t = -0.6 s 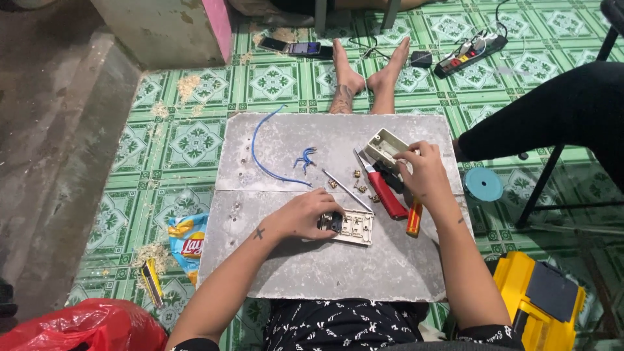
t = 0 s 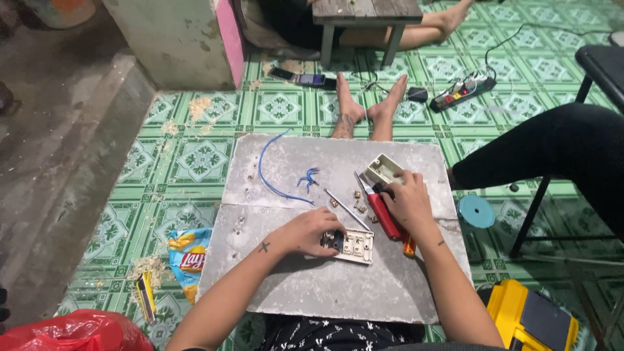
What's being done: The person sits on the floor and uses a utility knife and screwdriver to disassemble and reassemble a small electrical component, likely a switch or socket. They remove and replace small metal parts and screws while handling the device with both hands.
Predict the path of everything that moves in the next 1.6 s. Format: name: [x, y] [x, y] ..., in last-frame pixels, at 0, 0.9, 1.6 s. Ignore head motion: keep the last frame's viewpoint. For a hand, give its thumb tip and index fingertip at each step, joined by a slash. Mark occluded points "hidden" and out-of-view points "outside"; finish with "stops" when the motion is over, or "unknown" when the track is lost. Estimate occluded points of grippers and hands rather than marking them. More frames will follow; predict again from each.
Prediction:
small black plastic socket module: [383, 189] [333, 207] [317, 192]
left hand: [334, 255]/[341, 233] [338, 216]/[340, 200] [325, 199]/[321, 187]
right hand: [384, 196]/[386, 191] [342, 207]/[341, 204] [338, 211]/[337, 207]

